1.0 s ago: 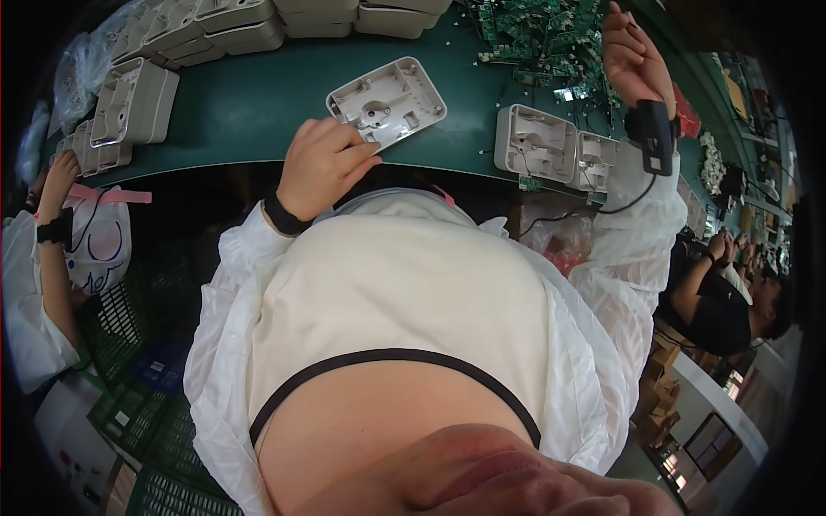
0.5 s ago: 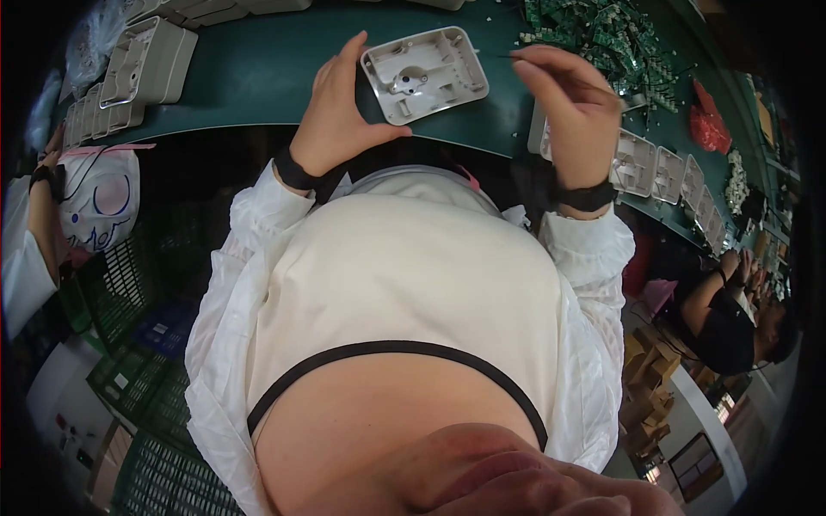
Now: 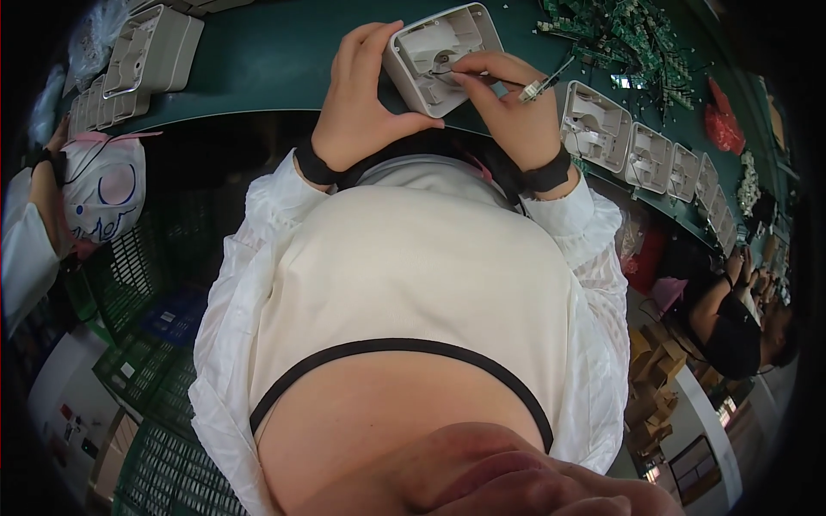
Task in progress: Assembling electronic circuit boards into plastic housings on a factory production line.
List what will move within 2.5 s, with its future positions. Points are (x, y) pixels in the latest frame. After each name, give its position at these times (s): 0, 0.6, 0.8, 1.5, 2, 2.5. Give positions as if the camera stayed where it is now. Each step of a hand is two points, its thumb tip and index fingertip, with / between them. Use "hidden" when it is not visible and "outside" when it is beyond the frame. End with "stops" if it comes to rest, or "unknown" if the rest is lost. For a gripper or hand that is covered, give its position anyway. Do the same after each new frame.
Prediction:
white rectangular plastic housing: (443, 57) (441, 58) (432, 51) (426, 46) (423, 47) (418, 46)
small green circuit board with black wire: (537, 88) (448, 129) (474, 93) (447, 89) (437, 94) (427, 99)
left hand: (433, 120)/(406, 25) (429, 121)/(403, 23) (422, 116)/(393, 20) (410, 104)/(370, 19) (401, 119)/(365, 14) (402, 104)/(368, 22)
right hand: (465, 80)/(460, 66) (457, 93)/(451, 72) (467, 105)/(462, 79) (452, 115)/(448, 89) (451, 110)/(449, 93) (436, 93)/(438, 73)

